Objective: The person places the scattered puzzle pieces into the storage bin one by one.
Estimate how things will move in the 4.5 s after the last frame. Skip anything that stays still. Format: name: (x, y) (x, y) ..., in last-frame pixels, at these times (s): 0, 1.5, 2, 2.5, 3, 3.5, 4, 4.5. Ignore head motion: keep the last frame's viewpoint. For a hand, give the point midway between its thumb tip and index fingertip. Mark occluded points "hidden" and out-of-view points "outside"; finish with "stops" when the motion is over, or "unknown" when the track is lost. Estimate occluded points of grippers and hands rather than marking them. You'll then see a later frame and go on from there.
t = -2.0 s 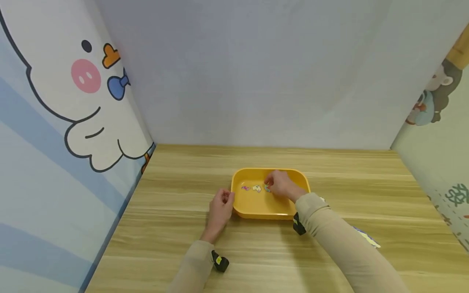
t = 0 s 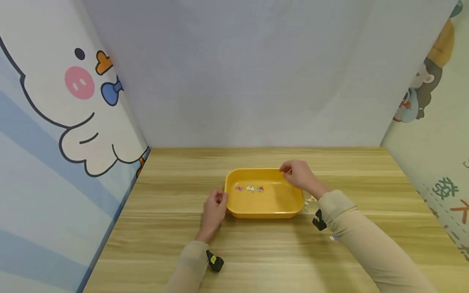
right hand: (276, 171) (305, 187) (306, 190) (307, 194) (306, 195) (306, 196) (308, 195) (311, 191)

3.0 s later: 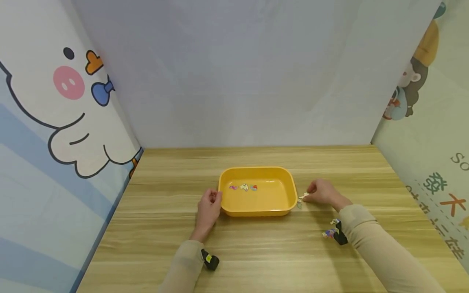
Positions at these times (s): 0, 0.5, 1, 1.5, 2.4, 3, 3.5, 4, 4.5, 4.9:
long pale yellow puzzle piece: (304, 195) (305, 195) (306, 195) (308, 191) (306, 178) (303, 169) (292, 168) (282, 174) (273, 178) (267, 182)
right hand: (299, 193) (299, 193) (300, 193) (303, 188) (301, 173) (296, 166) (287, 164) (277, 169) (268, 174) (263, 177)

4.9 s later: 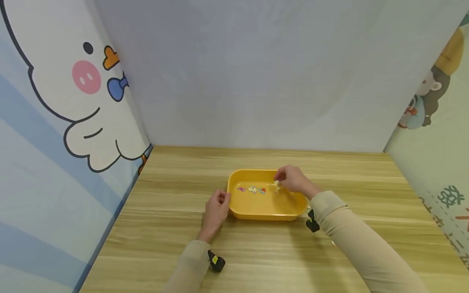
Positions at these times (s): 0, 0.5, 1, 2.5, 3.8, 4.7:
long pale yellow puzzle piece: (277, 186) (275, 188) (272, 191) (271, 193) stops
right hand: (273, 180) (270, 183) (268, 185) (266, 187) (289, 178) (301, 194)

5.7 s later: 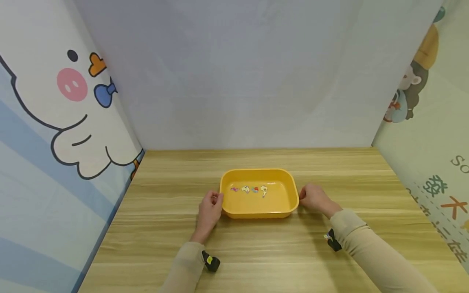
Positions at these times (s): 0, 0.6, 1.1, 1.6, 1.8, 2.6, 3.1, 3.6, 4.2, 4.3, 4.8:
small white puzzle piece: hidden hidden (301, 198) (303, 190) (302, 186) (289, 176) (278, 181) (273, 187) stops
right hand: (293, 198) (292, 197) (294, 194) (294, 187) (294, 184) (283, 175) (272, 179) (269, 184) stops

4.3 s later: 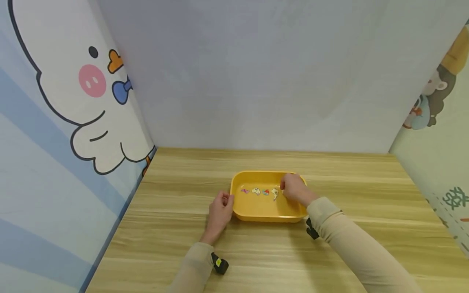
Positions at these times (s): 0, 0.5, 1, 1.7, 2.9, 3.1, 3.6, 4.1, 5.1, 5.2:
right hand: (279, 188) (279, 188) (279, 188) (290, 175) (314, 200) (311, 204) (307, 207) stops

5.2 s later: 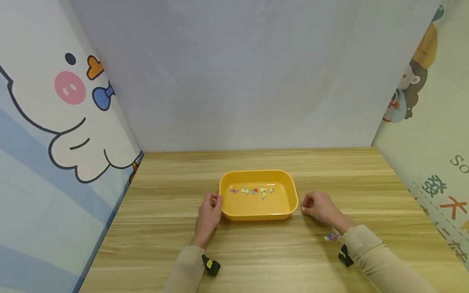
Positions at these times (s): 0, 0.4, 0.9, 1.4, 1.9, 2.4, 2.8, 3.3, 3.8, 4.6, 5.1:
small pale green puzzle piece: (302, 208) (302, 209) (304, 208) (305, 196) (297, 186) (288, 182) (280, 183) (277, 188) hidden hidden (277, 190)
right hand: (296, 205) (295, 204) (299, 200) (298, 191) (291, 182) (283, 179) (274, 180) (271, 184) (273, 187) (274, 186) (277, 181)

